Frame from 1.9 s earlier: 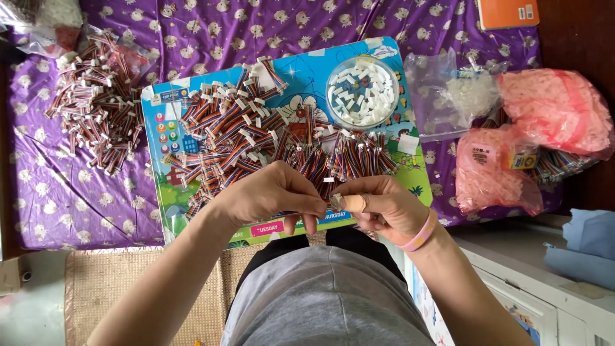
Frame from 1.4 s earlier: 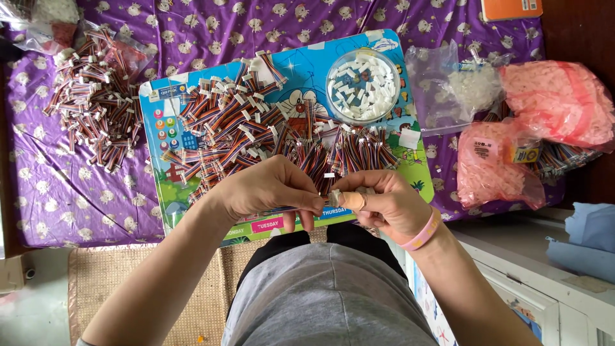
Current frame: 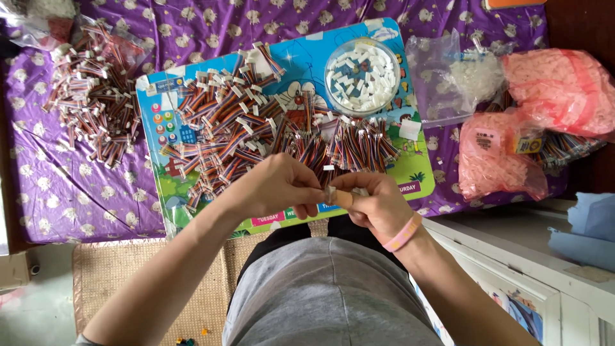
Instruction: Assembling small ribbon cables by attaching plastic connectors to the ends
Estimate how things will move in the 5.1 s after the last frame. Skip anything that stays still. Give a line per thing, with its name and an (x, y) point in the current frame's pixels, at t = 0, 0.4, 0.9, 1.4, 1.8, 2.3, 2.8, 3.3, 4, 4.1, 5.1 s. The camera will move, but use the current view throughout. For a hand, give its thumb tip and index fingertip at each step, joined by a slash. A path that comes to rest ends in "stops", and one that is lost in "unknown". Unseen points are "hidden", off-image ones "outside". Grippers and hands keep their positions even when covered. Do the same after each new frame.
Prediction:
striped ribbon cable: (306, 199) (305, 192) (305, 186) hidden hidden hidden hidden hidden hidden hidden hidden
striped ribbon cable: hidden hidden hidden hidden (345, 173) (349, 151) (337, 159) (337, 172) (336, 191) stops
small white plastic connector: (332, 195) (331, 187) (326, 182) hidden hidden hidden hidden hidden hidden hidden hidden
left hand: (323, 194)/(325, 204) (318, 188)/(323, 199) (319, 179)/(320, 190) (296, 146)/(289, 126) (338, 173)/(336, 173) (345, 153)/(351, 158) (341, 128)/(349, 140) (350, 167)/(355, 169) (345, 194)/(349, 197) stops
right hand: (328, 193)/(329, 190) (332, 186)/(331, 178) (325, 183)/(325, 175) (374, 166)/(383, 175) (357, 170)/(363, 171) (362, 150)/(344, 169) (343, 182)/(337, 186) (358, 151)/(346, 153) (350, 163)/(336, 157) (348, 162)/(336, 158) (349, 161)/(342, 155)

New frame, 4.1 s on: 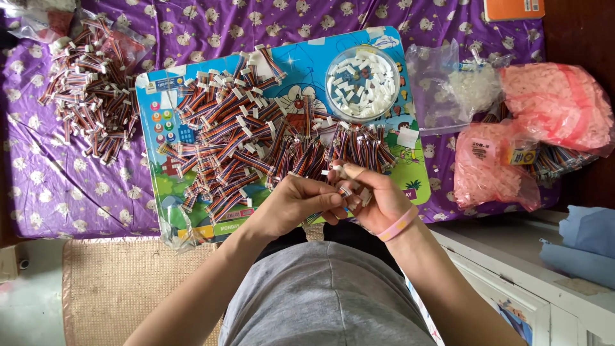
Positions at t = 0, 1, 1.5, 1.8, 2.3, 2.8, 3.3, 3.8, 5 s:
striped ribbon cable: (332, 197) (337, 196) (334, 189) (325, 188) (303, 198) (302, 198) (302, 193) (310, 185) (313, 179)
small white plastic connector: (337, 168) (343, 173) (339, 172) (335, 177) (344, 186) (342, 189) (341, 185) (335, 181) (336, 176)
left hand: (343, 201)/(348, 204) (347, 202)/(352, 203) (344, 191)/(349, 192) (340, 194)/(345, 195) (331, 197)/(333, 200) (329, 200)/(330, 203) (331, 194)/(331, 197) (328, 183)/(327, 192) (325, 168)/(321, 176)
right hand: (347, 168)/(334, 164) (348, 168)/(341, 161) (347, 165)/(340, 160) (345, 184)/(335, 175) (352, 188)/(341, 177) (348, 191)/(339, 179) (345, 188)/(337, 176) (335, 182)/(334, 174) (333, 175)/(334, 170)

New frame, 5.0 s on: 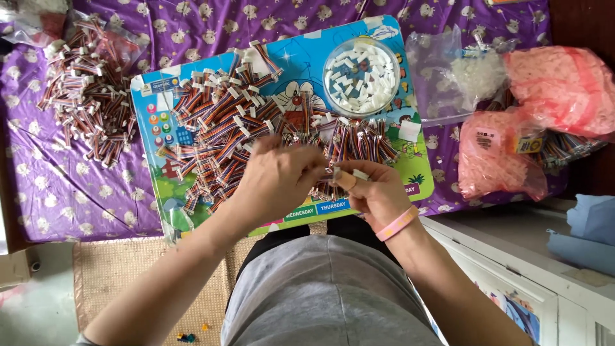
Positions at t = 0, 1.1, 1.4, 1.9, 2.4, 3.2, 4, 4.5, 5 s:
striped ribbon cable: hidden hidden hidden hidden (319, 155) (322, 166) (340, 170) (317, 164) (324, 174)
small white plastic connector: hidden hidden hidden hidden hidden hidden hidden (352, 156) (338, 166)
left hand: (323, 168)/(320, 176) (321, 175)/(325, 175) (254, 150)/(247, 135) (355, 170)/(332, 157) (322, 156)/(313, 162) (329, 148)/(333, 155) (339, 165)/(342, 173) (324, 159)/(333, 164) (334, 177)/(339, 185)
right hand: (332, 175)/(334, 169) (335, 179)/(335, 174) (373, 168)/(375, 171) (364, 171)/(365, 167) (347, 175)/(338, 167) (322, 191)/(326, 195) (333, 144)/(331, 151) (358, 158)/(335, 138) (348, 174)/(338, 159)

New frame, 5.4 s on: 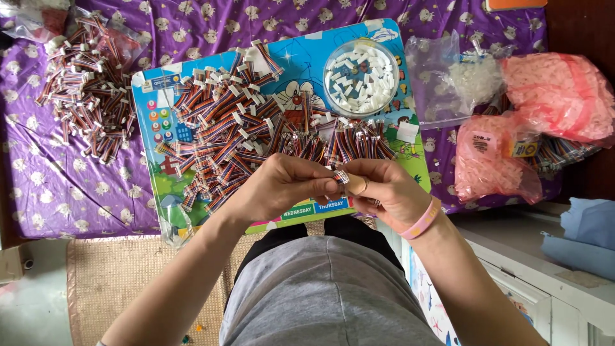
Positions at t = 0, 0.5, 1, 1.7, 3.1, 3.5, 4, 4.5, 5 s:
striped ribbon cable: (327, 183) (306, 199) (306, 199) (312, 196) (310, 181) (267, 168) (208, 150) stops
striped ribbon cable: hidden hidden hidden hidden hidden hidden (342, 154) (323, 165) (322, 197)
small white plastic connector: (343, 176) (345, 183) (344, 184) (343, 189) (331, 177) (287, 164) (229, 147) stops
left hand: (337, 186)/(343, 187) (332, 195)/(334, 198) (330, 196)/(332, 198) (330, 193)/(329, 199) (321, 184)/(320, 197) (277, 151)/(276, 135) (340, 158)/(346, 163) (325, 141)/(337, 145) (350, 180)/(349, 197)
right hand: (342, 181)/(334, 178) (347, 187)/(340, 177) (348, 190)/(342, 179) (344, 190)/(341, 181) (333, 182)/(330, 171) (343, 166)/(361, 162) (350, 173)/(357, 178) (328, 193)/(329, 206) (340, 165)/(335, 162)

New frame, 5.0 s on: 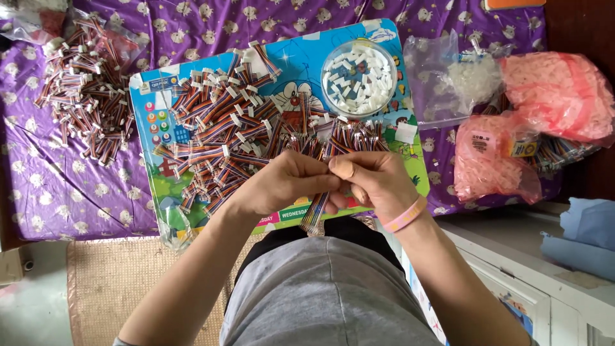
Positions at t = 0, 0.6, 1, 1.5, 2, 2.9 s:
striped ribbon cable: (319, 200) (316, 183) (312, 181) (315, 193) (294, 201) (296, 201)
small white plastic connector: hidden (332, 165) (328, 154) (331, 182) (334, 190) (334, 193)
left hand: (347, 183)/(346, 200) (333, 170)/(337, 182) (324, 163)/(329, 175) (326, 195)/(331, 199) (319, 198)/(322, 203) (323, 203)/(327, 203)
right hand: (337, 167)/(332, 164) (342, 177)/(334, 154) (346, 176)/(337, 160) (336, 190)/(330, 170) (342, 192)/(331, 183) (339, 196)/(332, 184)

